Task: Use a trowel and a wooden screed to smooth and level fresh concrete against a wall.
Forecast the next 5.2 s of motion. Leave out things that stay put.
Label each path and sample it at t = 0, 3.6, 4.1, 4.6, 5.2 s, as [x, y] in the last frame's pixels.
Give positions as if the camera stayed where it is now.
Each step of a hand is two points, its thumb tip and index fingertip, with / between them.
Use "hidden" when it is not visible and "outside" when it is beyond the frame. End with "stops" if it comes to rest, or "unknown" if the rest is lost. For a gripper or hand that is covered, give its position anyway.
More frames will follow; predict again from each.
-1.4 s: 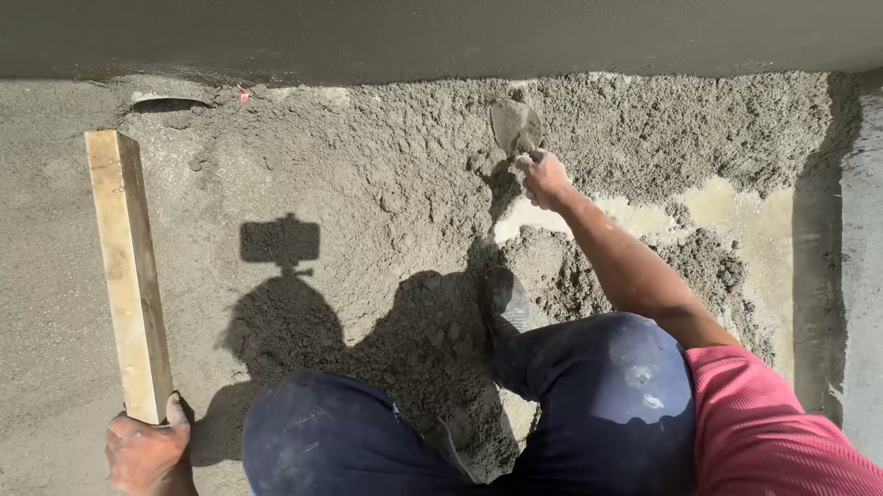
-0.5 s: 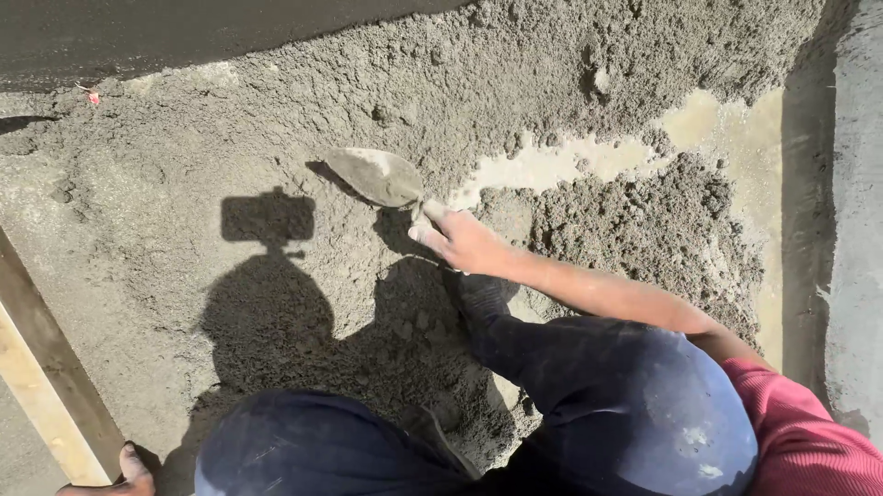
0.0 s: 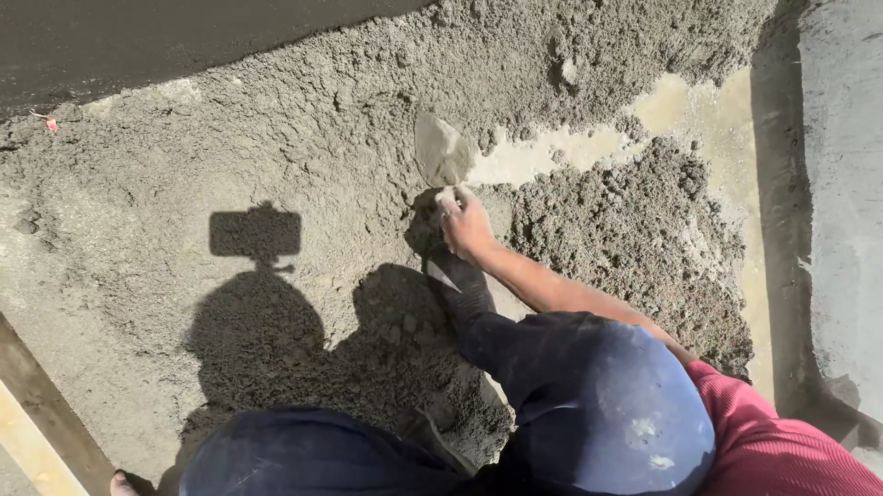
metal trowel with wooden handle: [444, 158] [650, 80] [637, 87] [465, 72] [452, 61]
right hand: [441, 200]/[444, 202] [626, 108]/[628, 111] [643, 101]/[630, 104] [510, 97]/[501, 109] [489, 80]/[470, 88]

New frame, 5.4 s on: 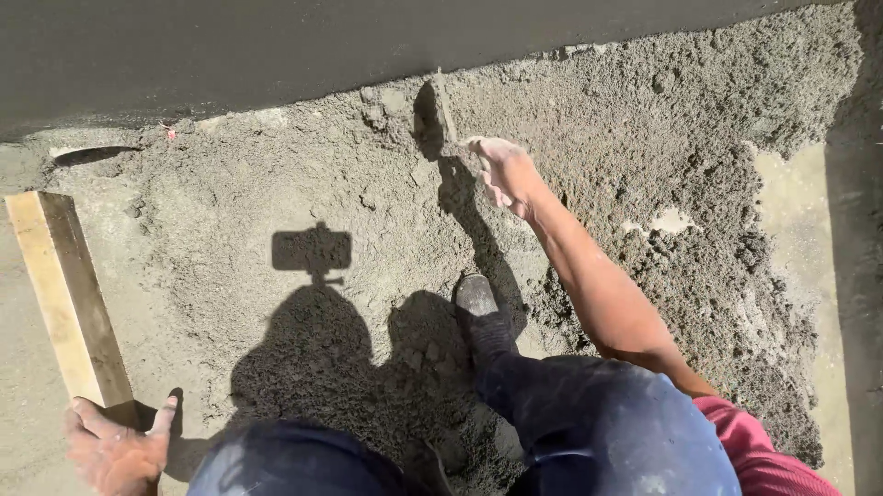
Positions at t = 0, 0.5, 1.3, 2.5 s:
metal trowel with wooden handle: [447, 117] [378, 134] [273, 168] [232, 309]
left hand: [174, 403]/[70, 410] [141, 412]/[85, 394] [136, 414]/[84, 394] [135, 433]/[102, 393]
right hand: [484, 145]/[472, 149] [389, 160]/[386, 162] [299, 199]/[296, 205] [268, 325]/[282, 308]

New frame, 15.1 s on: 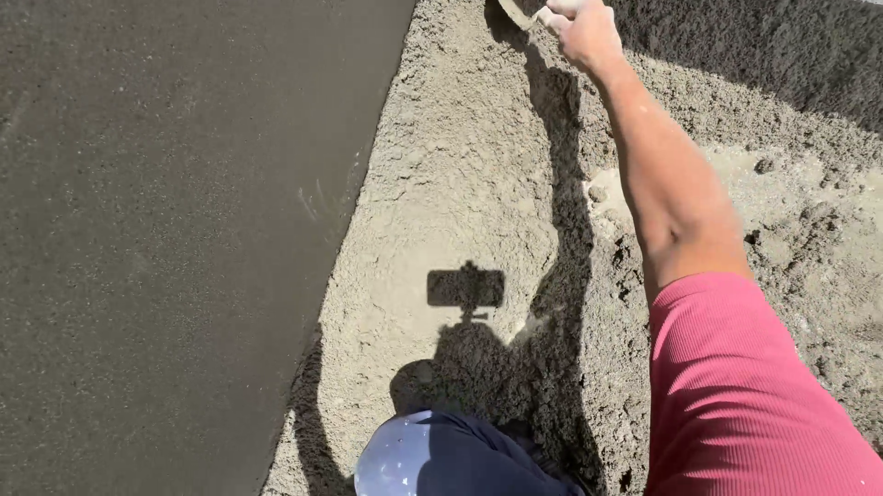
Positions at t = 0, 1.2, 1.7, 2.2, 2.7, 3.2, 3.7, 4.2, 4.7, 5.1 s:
metal trowel with wooden handle: [524, 12] [371, 291] [402, 198] [319, 447] [389, 300] outside [301, 487] outside outside outside
right hand: [543, 19]/[545, 10] [408, 297]/[397, 278] [419, 230]/[417, 227] [350, 478]/[340, 466] [404, 339]/[403, 337] outside outside outside outside outside

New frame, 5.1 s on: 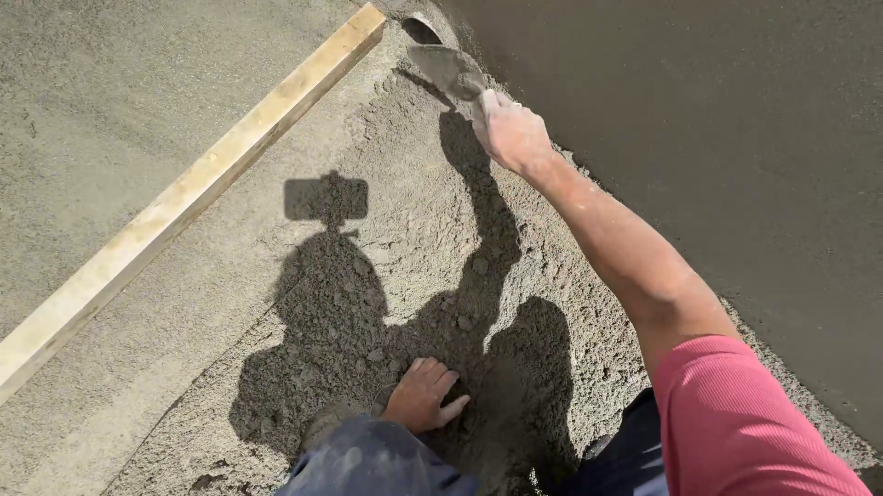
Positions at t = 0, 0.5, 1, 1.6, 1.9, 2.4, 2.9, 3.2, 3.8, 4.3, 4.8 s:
metal trowel with wooden handle: [453, 74] [434, 226] [418, 118] [477, 214] [533, 223] [527, 413] [525, 431] stops
long wooden screed board: [186, 204] [186, 204] [186, 204] [186, 204] [186, 204] [186, 204] [168, 233] [177, 219] [486, 340] [714, 419] [835, 417]
left hand: [465, 399]/[453, 377] [465, 398]/[454, 374] [466, 400]/[453, 377] [464, 401]/[453, 378] [467, 395]/[455, 373] [464, 382]/[459, 371] [118, 300]/[64, 271] [109, 316]/[73, 299] [242, 467]/[250, 398] [511, 351]/[529, 312] [732, 369]/[751, 362]
right hand: [476, 115]/[490, 112] [474, 259]/[475, 247] [444, 167]/[451, 163] [510, 255]/[514, 249] [571, 280]/[572, 273] [573, 450]/[568, 442] [580, 395]/[576, 394] [585, 393]/[587, 390] [656, 423]/[685, 412] [709, 430]/[735, 407] [776, 414]/[792, 410]

